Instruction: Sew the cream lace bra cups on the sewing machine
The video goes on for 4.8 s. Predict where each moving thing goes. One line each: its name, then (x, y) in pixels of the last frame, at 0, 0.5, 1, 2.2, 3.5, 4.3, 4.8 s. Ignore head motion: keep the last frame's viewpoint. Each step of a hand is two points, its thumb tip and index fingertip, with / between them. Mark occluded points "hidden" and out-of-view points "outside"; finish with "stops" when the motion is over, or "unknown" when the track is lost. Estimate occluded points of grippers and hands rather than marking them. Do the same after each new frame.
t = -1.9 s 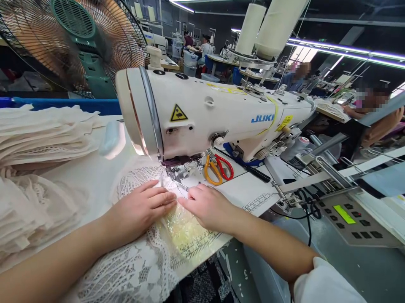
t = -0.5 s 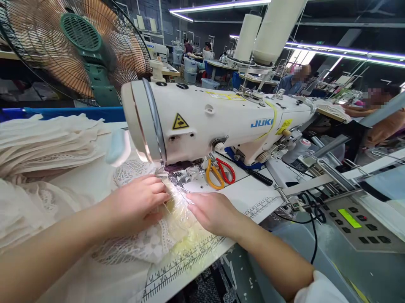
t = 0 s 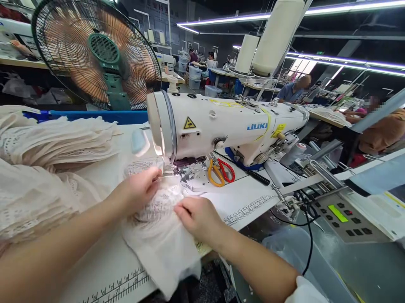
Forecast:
cream lace bra: (158, 210) (160, 214) (160, 213) (162, 202) (163, 189) (164, 183) (164, 180)
left hand: (157, 183)/(160, 182) (154, 194)/(169, 184) (150, 195)/(172, 180) (157, 176)/(166, 173) unknown
right hand: (172, 213)/(171, 215) (186, 209)/(179, 203) (182, 212)/(180, 196) (182, 197)/(183, 193) (196, 208)/(180, 184) (211, 214)/(193, 208) (206, 212)/(192, 207)

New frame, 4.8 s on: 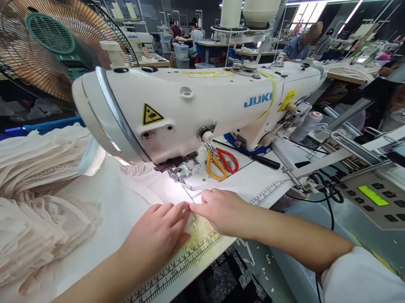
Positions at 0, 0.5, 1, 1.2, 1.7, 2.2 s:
cream lace bra: (155, 187) (148, 182) (146, 173) (146, 172) (146, 172) hidden
left hand: (186, 228)/(191, 216) (170, 211)/(180, 207) (155, 198)/(171, 196) (153, 194)/(169, 191) (145, 173)/(139, 178) (79, 193)/(81, 193)
right hand: (210, 214)/(193, 210) (201, 207)/(183, 199) (196, 210)/(177, 184) (195, 210)/(177, 184) (195, 216)/(177, 188) (197, 210)/(177, 194)

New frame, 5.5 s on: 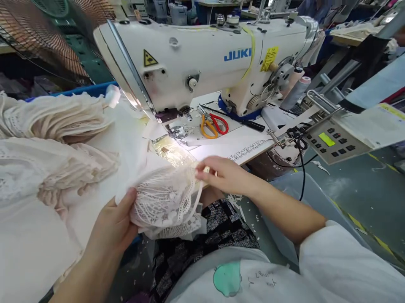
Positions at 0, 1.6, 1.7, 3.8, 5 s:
cream lace bra: (165, 195) (189, 200) (186, 199) (169, 172) (158, 173)
left hand: (144, 179)/(142, 178) (180, 181)/(183, 181) (168, 173)/(165, 190) (170, 155)/(175, 157) (166, 157)/(175, 152)
right hand: (191, 183)/(197, 182) (209, 229)/(187, 215) (195, 218)/(179, 209) (176, 186)/(151, 184) (151, 194)/(148, 190)

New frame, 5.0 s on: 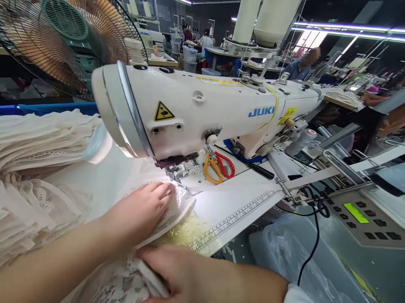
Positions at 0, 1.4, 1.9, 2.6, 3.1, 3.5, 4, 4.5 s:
cream lace bra: (146, 236) (133, 237) (130, 222) (132, 220) (146, 221) (152, 218) (153, 212) (154, 205)
left hand: (161, 208)/(173, 197) (158, 198)/(172, 197) (153, 182)/(167, 184) (158, 199)/(153, 205) (141, 195)/(154, 190) (143, 193)/(162, 178) (145, 181)/(161, 172) (148, 186)/(151, 184)
right hand: outside/(123, 288) (189, 210)/(173, 192) (187, 210)/(173, 186) (183, 216)/(180, 205) (172, 215)/(168, 209) (178, 211)/(175, 203) (178, 202)/(176, 198) (188, 206)/(180, 203)

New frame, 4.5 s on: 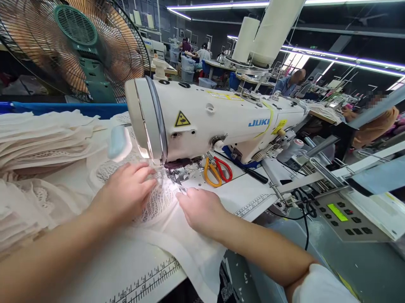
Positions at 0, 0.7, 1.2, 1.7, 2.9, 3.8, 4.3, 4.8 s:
cream lace bra: (157, 206) (155, 198) (160, 194) (162, 195) (147, 176) (140, 166) hidden hidden
left hand: (152, 188)/(153, 186) (145, 194)/(140, 170) (144, 182)/(137, 168) (155, 180)/(157, 176) (164, 219)/(174, 210) (157, 188)/(157, 183) unknown
right hand: (190, 207)/(182, 205) (186, 209)/(173, 186) (205, 213)/(184, 205) (204, 213)/(187, 211) (195, 207)/(180, 200) (193, 209)/(176, 190) (195, 213)/(175, 192) (188, 208)/(175, 196)

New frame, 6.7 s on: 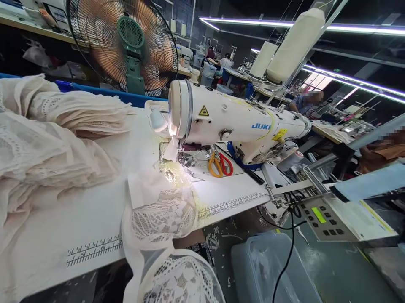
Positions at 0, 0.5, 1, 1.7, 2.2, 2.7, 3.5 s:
cream lace bra: hidden (161, 244) (162, 250) (177, 228) (185, 235) (178, 235) (184, 232)

